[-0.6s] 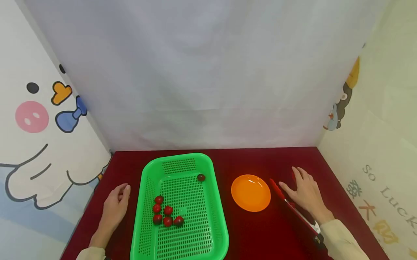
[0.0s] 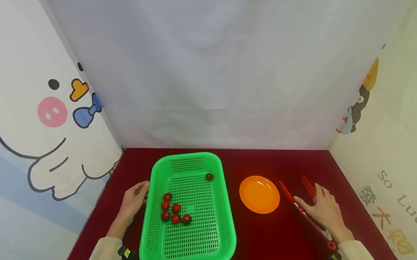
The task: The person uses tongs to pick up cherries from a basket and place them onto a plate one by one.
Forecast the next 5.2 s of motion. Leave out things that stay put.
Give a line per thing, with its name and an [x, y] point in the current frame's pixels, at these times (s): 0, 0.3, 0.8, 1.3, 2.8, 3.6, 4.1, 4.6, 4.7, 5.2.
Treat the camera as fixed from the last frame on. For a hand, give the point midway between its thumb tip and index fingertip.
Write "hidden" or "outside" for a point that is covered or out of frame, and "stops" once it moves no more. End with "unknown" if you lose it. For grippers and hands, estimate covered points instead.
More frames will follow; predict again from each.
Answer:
red and steel tongs: [310, 209] [309, 207] [310, 208] [310, 208] [303, 191] [291, 184] [276, 182] [262, 183] [258, 184] [245, 188]
right hand: [297, 187] [297, 192] [297, 197] [297, 200] [289, 181] [278, 175] [263, 175] [250, 178] [247, 179] [235, 185]

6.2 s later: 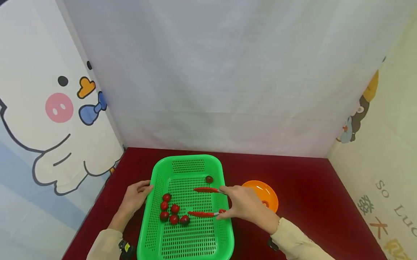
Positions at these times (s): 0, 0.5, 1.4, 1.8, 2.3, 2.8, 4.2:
red and steel tongs: [224, 202] [217, 211] [213, 215] [213, 214] [219, 209] [224, 206] [251, 197]
dark red cherry: [184, 220] [184, 220] [185, 221] [186, 219] [187, 211] [192, 203] [220, 182]
right hand: [214, 200] [208, 209] [205, 215] [206, 215] [208, 208] [214, 205] [241, 195]

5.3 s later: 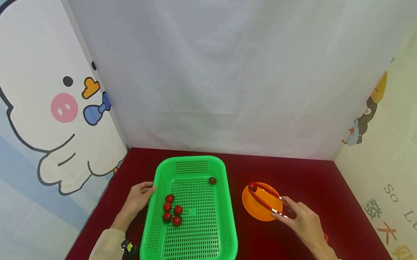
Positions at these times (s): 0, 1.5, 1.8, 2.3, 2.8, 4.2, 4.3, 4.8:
red and steel tongs: [282, 208] [291, 217] [291, 217] [290, 215] [283, 206] [259, 185] [257, 185] [247, 182]
dark red cherry: [253, 187] [263, 199] [263, 199] [262, 200] [262, 200] [262, 200] [262, 200] hidden
right hand: [271, 203] [278, 211] [278, 211] [276, 208] [270, 200] [249, 182] [247, 181] [237, 180]

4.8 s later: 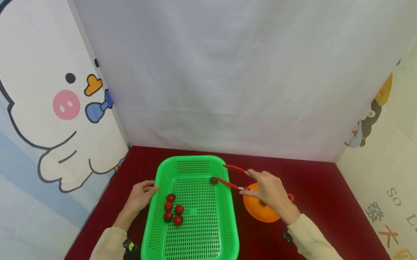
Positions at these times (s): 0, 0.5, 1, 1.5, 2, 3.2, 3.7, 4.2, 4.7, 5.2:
red and steel tongs: [248, 183] [241, 181] [234, 179] [228, 180] [225, 182] [224, 180] [225, 180] [226, 180] [227, 180] [230, 181]
right hand: [239, 181] [231, 179] [225, 181] [220, 182] [219, 185] [221, 179] stops

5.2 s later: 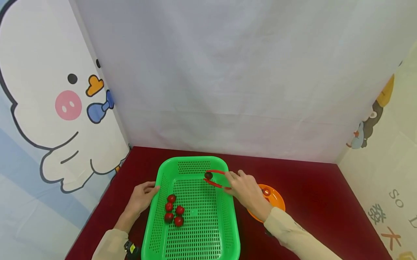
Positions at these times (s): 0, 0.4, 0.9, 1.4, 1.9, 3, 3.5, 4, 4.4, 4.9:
red and steel tongs: [231, 182] [235, 183] [244, 183] [256, 186] [266, 190] [285, 205] [291, 208] stops
dark red cherry: [208, 176] [211, 172] [220, 168] [231, 166] [242, 170] [263, 185] [269, 191] [271, 192] [274, 194] [276, 198]
right hand: [222, 180] [226, 180] [236, 180] [247, 182] [257, 187] [274, 199] [280, 203] stops

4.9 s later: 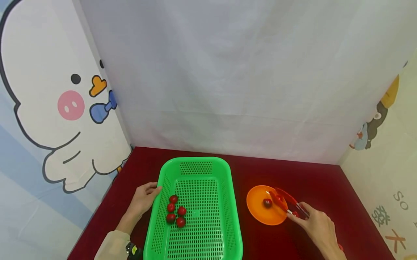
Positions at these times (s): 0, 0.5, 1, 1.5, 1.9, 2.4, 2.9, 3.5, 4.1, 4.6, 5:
red and steel tongs: [296, 210] [296, 210] [291, 204] [283, 199] [276, 195] [265, 190] [251, 190] [236, 193] [226, 198] [219, 202] [214, 207]
right hand: [285, 205] [285, 204] [280, 198] [273, 194] [267, 191] [255, 188] [242, 189] [228, 193] [218, 197] [210, 200] [206, 208]

